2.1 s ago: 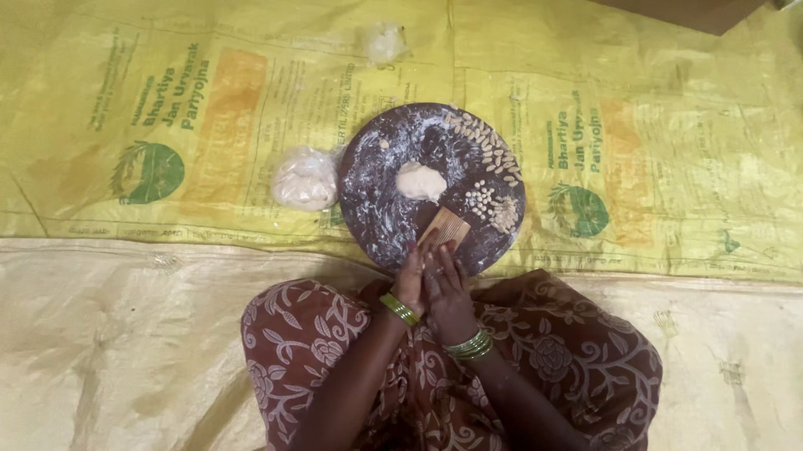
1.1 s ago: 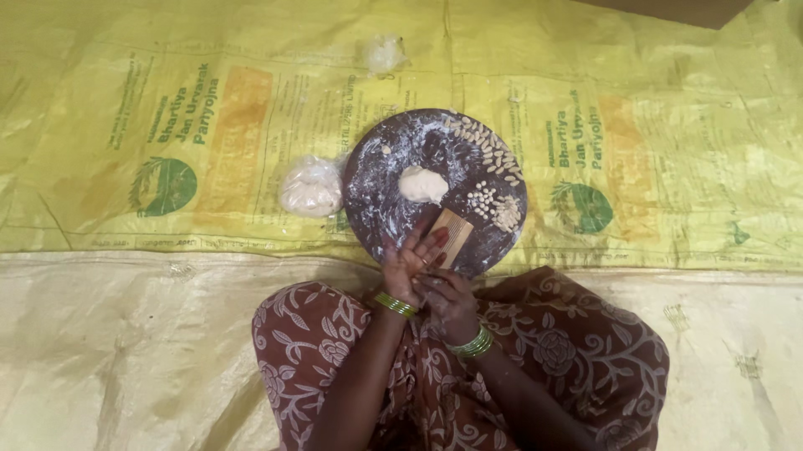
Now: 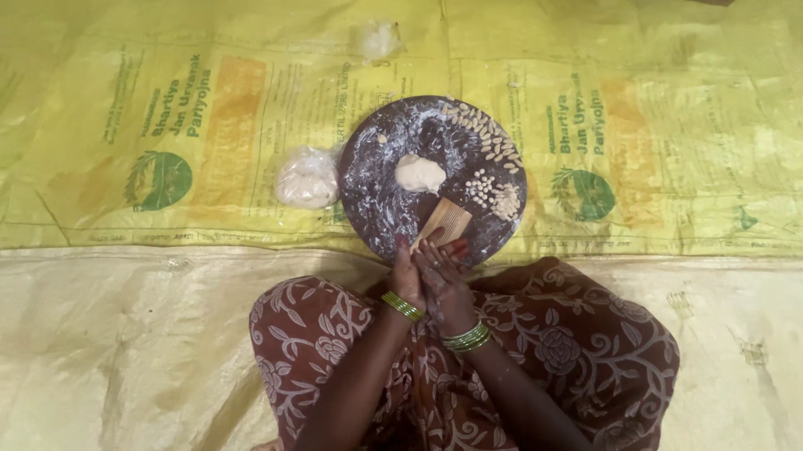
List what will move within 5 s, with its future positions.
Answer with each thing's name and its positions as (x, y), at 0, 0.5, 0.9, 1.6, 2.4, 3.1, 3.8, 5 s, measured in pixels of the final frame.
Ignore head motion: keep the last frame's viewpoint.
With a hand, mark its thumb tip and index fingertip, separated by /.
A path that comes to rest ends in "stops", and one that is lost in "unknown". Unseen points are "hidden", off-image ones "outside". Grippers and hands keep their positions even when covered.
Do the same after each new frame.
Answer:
small dough piece: hidden hidden hidden hidden hidden hidden (438, 253) (421, 274)
left hand: (392, 235)/(442, 227) (387, 224)/(427, 213) (412, 231)/(449, 231) (410, 230)/(443, 232) (408, 236)/(437, 235) (408, 238)/(433, 238) (403, 230)/(442, 224) (374, 234)/(421, 210)
right hand: (423, 263)/(415, 248) (458, 210)/(460, 212) (508, 184)/(505, 178) (474, 179)/(474, 173) (424, 187)/(435, 182) (437, 200)/(441, 193) (443, 253)/(442, 250) (435, 286)/(430, 286)

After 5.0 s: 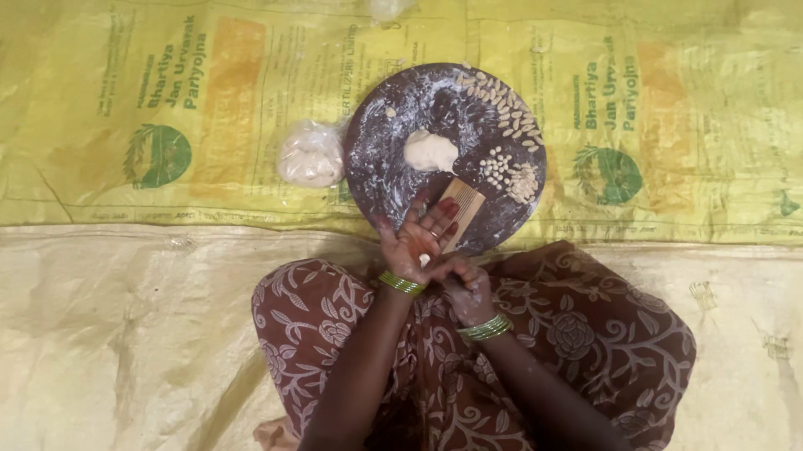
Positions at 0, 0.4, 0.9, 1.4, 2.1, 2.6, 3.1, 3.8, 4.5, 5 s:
small dough piece: (424, 259) hidden hidden hidden (474, 242) (467, 241) (459, 240) hidden hidden hidden
left hand: (376, 216)/(427, 190) (401, 217)/(451, 205) (383, 220)/(432, 199) (384, 221)/(425, 200) (474, 244)/(480, 233) (467, 239)/(469, 235) (415, 213)/(429, 216) (392, 219)/(438, 202) (377, 220)/(425, 196) (442, 210)/(449, 209)
right hand: (440, 272)/(434, 271) (442, 276)/(429, 244) (454, 269)/(424, 239) (436, 281)/(433, 267) (489, 240)/(476, 242) (476, 245)/(476, 244) (478, 243)/(470, 247) (427, 287)/(429, 237) (461, 305)/(430, 268) (482, 183)/(483, 178)

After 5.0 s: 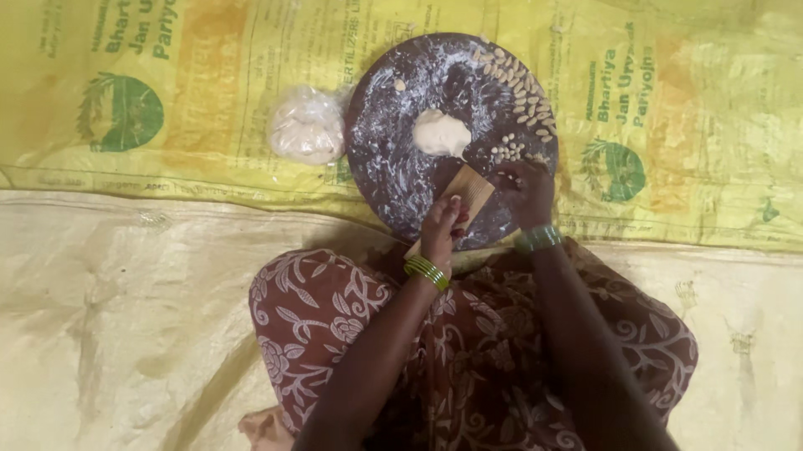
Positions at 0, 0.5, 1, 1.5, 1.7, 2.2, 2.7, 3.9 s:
ridged wooden paddle: (455, 209) (455, 209) (455, 209) (455, 209) (455, 209) (464, 232) (461, 181) (461, 181)
small dough piece: hidden hidden hidden hidden hidden (506, 223) (473, 242) hidden
left hand: (455, 204)/(459, 203) (454, 203)/(459, 211) (462, 198)/(454, 199) (430, 197)/(433, 198) (417, 210)/(420, 208) (445, 212)/(445, 202) (457, 233)/(457, 219) (437, 234)/(435, 239)
right hand: (496, 178)/(498, 173) (498, 132)/(503, 126) (468, 140)/(472, 137) (482, 168)/(488, 163) (504, 178)/(512, 180) (519, 225)/(510, 215) (481, 282)/(477, 253) (483, 294)/(483, 281)

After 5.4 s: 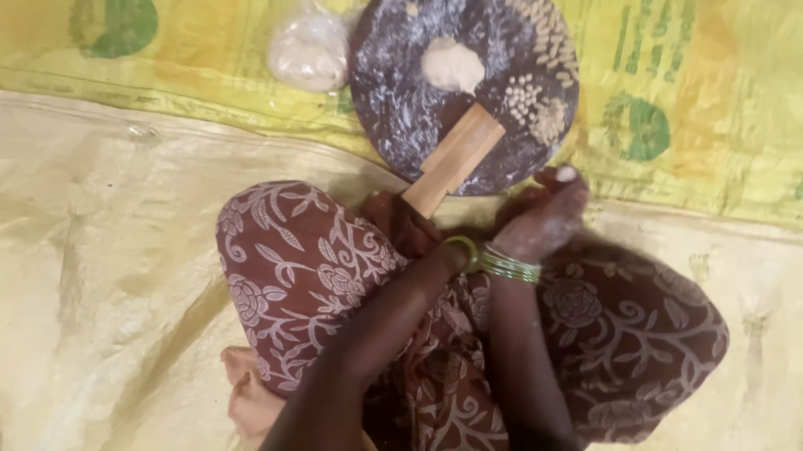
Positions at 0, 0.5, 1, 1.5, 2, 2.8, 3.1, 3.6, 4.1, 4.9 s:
small dough piece: (566, 174) (531, 166) (490, 155) (484, 157) (484, 160) hidden hidden hidden hidden hidden
left hand: (506, 203)/(505, 205) (494, 201)/(485, 199) (468, 164)/(470, 152) (479, 157)/(482, 148) (480, 155)/(478, 157) (439, 142)/(455, 147) (393, 147)/(444, 134) (396, 156)/(438, 159) (418, 159)/(457, 164) (465, 159)/(473, 161)
right hand: (564, 199)/(555, 179) (563, 179)/(527, 171) (501, 163)/(502, 160) (486, 164)/(488, 157) (482, 170)/(489, 152) (465, 196)/(461, 190) (463, 227)/(450, 199) (431, 214)/(438, 164) (448, 237)/(438, 186) (509, 109)/(513, 106)

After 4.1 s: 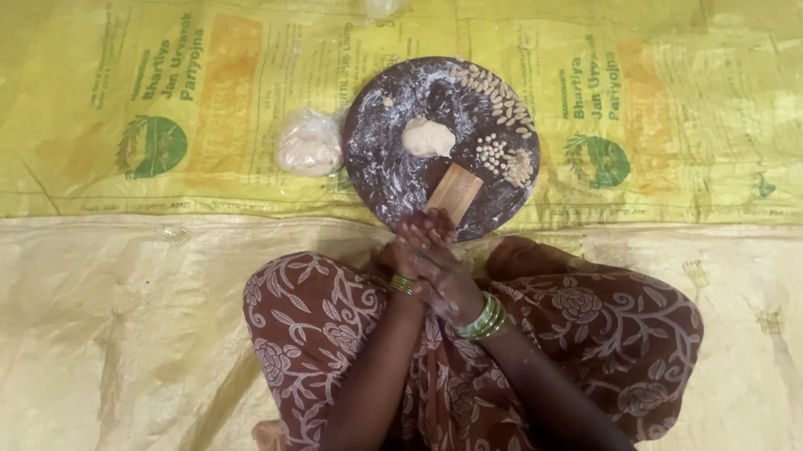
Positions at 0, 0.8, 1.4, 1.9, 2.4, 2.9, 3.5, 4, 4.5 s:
ridged wooden paddle: (449, 203) (449, 203) (449, 203) (449, 203) (438, 216) (442, 205) (390, 216) (388, 210) (402, 212)
left hand: (389, 223)/(422, 222) (438, 216)/(447, 217) (444, 222)/(435, 209) (436, 224)/(437, 215) (436, 251)/(413, 211) (439, 248)/(422, 235) (425, 232)/(421, 226) (424, 230)/(419, 224) (434, 234)/(430, 226)
right hand: (414, 285)/(399, 243) (466, 168)/(468, 165) (448, 209)/(440, 207) (464, 205)/(462, 207) (481, 202)/(475, 198) (482, 183)/(475, 167) (473, 162)/(465, 155) (438, 165)/(439, 168) (434, 187)/(438, 186)

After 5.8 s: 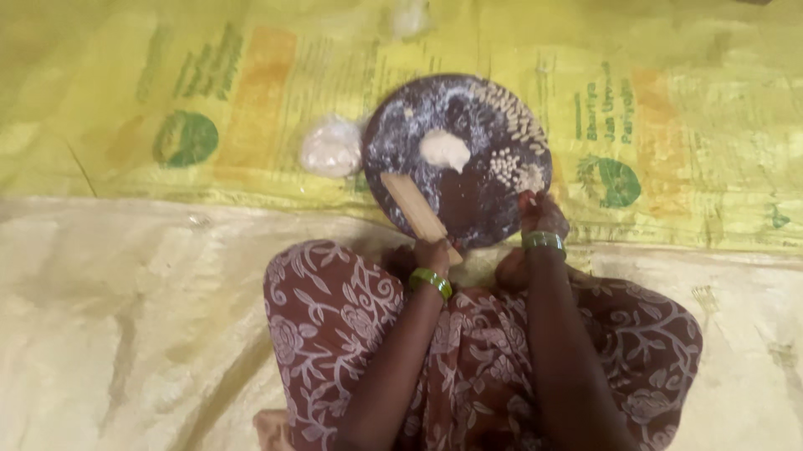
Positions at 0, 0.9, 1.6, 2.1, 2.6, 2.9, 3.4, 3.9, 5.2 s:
ridged wooden paddle: (419, 217) (442, 240) (460, 226) (466, 234) (466, 241) (472, 243) (453, 242) (446, 234) (454, 232)
left hand: (447, 237)/(445, 232) (461, 264)/(456, 259) (474, 276)/(451, 264) (471, 264)/(436, 247) (472, 267)/(446, 240) (474, 277)/(445, 238) (467, 275)/(435, 242) (459, 278)/(431, 234) (466, 281)/(442, 237)
right hand: (540, 194)/(540, 193) (573, 227)/(577, 223) (555, 213)/(551, 216) (528, 204)/(528, 196) (533, 195)/(526, 204) (521, 201)/(512, 198) (502, 204)/(499, 208) (479, 213)/(478, 214) (465, 228)/(468, 226)

